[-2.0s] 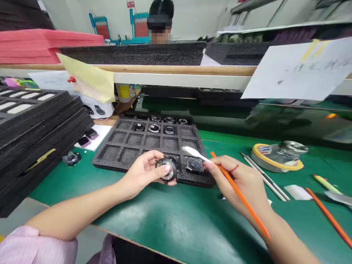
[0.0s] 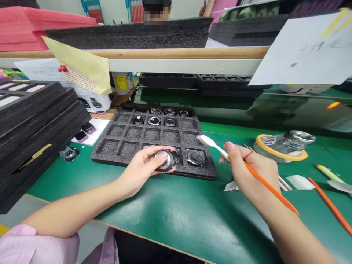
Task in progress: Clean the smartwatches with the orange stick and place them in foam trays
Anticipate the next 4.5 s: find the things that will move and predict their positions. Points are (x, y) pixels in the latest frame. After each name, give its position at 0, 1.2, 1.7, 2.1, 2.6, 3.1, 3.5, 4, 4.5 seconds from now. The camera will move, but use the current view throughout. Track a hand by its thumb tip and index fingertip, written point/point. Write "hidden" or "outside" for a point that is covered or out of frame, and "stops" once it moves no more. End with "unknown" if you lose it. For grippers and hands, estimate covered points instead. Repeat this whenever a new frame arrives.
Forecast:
orange stick: (263, 182) (253, 182) (227, 209) (279, 165) (257, 171) (224, 192) (225, 210) (248, 218) outside
white and yellow toothbrush: (223, 153) (218, 158) (193, 181) (242, 143) (233, 155) (238, 158) stops
black round smartwatch: (164, 161) (165, 161) (169, 164) (167, 161) (167, 160) (151, 150) (172, 170) (179, 180) (177, 201)
left hand: (173, 152)/(173, 149) (174, 155)/(159, 156) (175, 154)/(161, 159) (177, 159)/(164, 152) (175, 171)/(165, 152) (161, 150)/(155, 141) (177, 175)/(176, 154) (188, 198)/(184, 163) (179, 212)/(185, 195)
right hand: (222, 144)/(219, 163) (218, 151)/(227, 169) (207, 158)/(214, 173) (246, 134)/(234, 153) (232, 145)/(228, 145) (198, 164)/(194, 161) (190, 173)/(183, 172) (201, 179)/(185, 183) (350, 121)/(344, 135)

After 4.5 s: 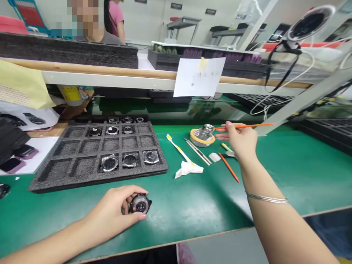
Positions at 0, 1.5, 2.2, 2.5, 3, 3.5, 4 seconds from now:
orange stick: (246, 126) (179, 235) (181, 235) (182, 232) (177, 240) (170, 241) (172, 244)
left hand: (142, 215)/(147, 197) (146, 209)/(149, 197) stops
right hand: (222, 119)/(223, 127) (155, 211)/(158, 220) (155, 211)/(157, 220) (155, 210)/(158, 219) (158, 216)/(157, 219) (157, 214)/(149, 219) (157, 215)/(149, 221)

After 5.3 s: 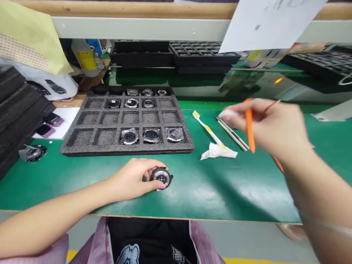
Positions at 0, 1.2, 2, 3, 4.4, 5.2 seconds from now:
orange stick: (250, 125) (188, 191) (204, 189) (214, 188) (201, 177) (239, 176)
black round smartwatch: (161, 177) (159, 178) (159, 170) (158, 170) hidden (101, 141)
crumpled white cloth: (218, 153) (218, 153) (180, 162) (214, 150) stops
small white wipe: (227, 114) (167, 169) (254, 163) stops
left hand: (164, 185)/(168, 173) (163, 184)/(165, 174) (161, 185)/(166, 160) (160, 185)/(164, 162) (152, 108)/(152, 103) (148, 104)/(153, 98)
right hand: (226, 113)/(230, 115) (172, 166)/(169, 171) (185, 163)/(183, 164) (201, 161)/(192, 151) (191, 167)/(186, 159) (215, 151)/(207, 145)

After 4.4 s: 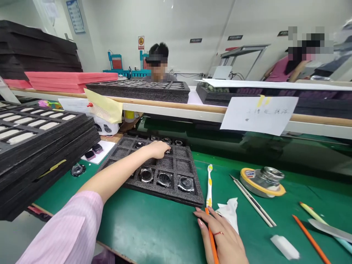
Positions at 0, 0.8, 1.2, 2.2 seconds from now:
orange stick: (212, 239) (250, 247) (199, 207) (188, 216)
dark-bezel round smartwatch: (167, 151) (168, 145) (169, 184) (163, 191)
left hand: (171, 153)/(171, 149) (168, 151)/(173, 146) (172, 184)/(173, 186) (158, 174)/(174, 191)
right hand: (201, 222)/(198, 212) (223, 210)/(217, 201) (174, 186)/(170, 172) (165, 203)/(167, 178)

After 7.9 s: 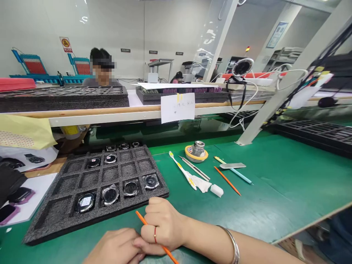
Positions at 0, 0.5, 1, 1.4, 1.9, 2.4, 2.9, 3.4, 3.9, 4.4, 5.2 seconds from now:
orange stick: (157, 238) (156, 233) (167, 217) (166, 214) (162, 214) (168, 220) (167, 225) (182, 192) (185, 190) (180, 186) (179, 186)
silver-bezel round smartwatch: (111, 158) (109, 162) (114, 163) (126, 208) (126, 211) (121, 217) (126, 221) (120, 215) (123, 214) (121, 218) (122, 212)
clear plastic film: hidden hidden (117, 162) (135, 207) (137, 212) (130, 215) (138, 226) (159, 187) (154, 177) stops
left hand: (140, 246)/(141, 257) (104, 164)/(109, 164) (119, 162)/(116, 163) (140, 204)/(139, 200) (138, 203)/(137, 208) (144, 212)/(138, 217) (132, 199)/(145, 213) (126, 193)/(147, 203) (134, 204)/(148, 204) (144, 218)/(141, 218) (127, 195)/(146, 202)
right hand: (136, 242)/(156, 236) (138, 234)/(157, 243) (148, 208)/(159, 223) (144, 202)/(141, 194) (142, 206)/(146, 208) (146, 210)/(140, 198) (141, 210)/(137, 209) (160, 175)/(162, 174) (158, 174)/(161, 168) (156, 175)/(159, 171) (155, 175)/(159, 173)

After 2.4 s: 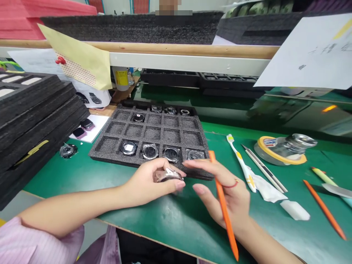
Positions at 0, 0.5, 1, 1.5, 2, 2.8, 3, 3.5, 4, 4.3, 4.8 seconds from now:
orange stick: (224, 205) (215, 207) (259, 186) (256, 183) (247, 175) (244, 175) (244, 174) (240, 173) (241, 173) (245, 175) (248, 195)
silver-bezel round smartwatch: (169, 177) (177, 185) (171, 175) (171, 174) (171, 178) (172, 173) (170, 171) (166, 172) (167, 172) (168, 172) (170, 175)
clear plastic film: (168, 175) (176, 188) (214, 164) (206, 150) (201, 151) (204, 153) (201, 153) (201, 154) (200, 151) (204, 152) (198, 170)
left hand: (188, 181)/(175, 180) (178, 162)/(184, 180) (173, 154)/(192, 173) (180, 169)/(189, 174) (186, 186)/(179, 182) (171, 156)/(189, 172) (170, 155)/(188, 170) (169, 154)/(187, 175) (165, 151)/(186, 175) (168, 154)/(187, 175) (169, 156)/(188, 176)
right hand: (190, 180)/(188, 166) (181, 177)/(178, 174) (224, 151)/(224, 151) (214, 149)/(219, 144) (211, 149)/(214, 146) (210, 148)/(213, 148) (209, 148)/(212, 147) (206, 148)/(209, 148) (207, 148)/(212, 146) (212, 147)/(216, 147) (210, 162)/(209, 160)

